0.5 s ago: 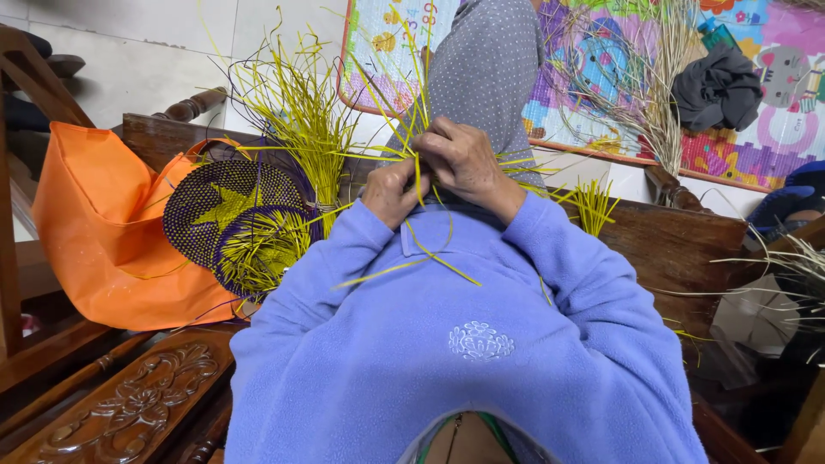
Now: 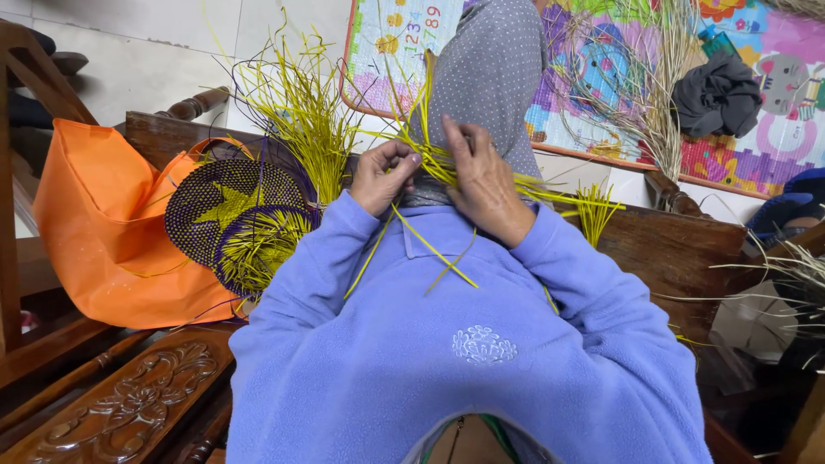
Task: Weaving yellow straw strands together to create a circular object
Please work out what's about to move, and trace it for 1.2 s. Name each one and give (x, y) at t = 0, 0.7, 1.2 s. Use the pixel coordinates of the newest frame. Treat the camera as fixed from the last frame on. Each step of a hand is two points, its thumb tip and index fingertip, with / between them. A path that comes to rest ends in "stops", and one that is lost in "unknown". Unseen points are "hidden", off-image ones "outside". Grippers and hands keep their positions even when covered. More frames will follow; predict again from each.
left hand: (417, 158)/(418, 156) (328, 169)/(327, 178) (428, 167)/(430, 162)
right hand: (456, 185)/(447, 114) (506, 165)/(496, 162) (525, 168)/(515, 164)

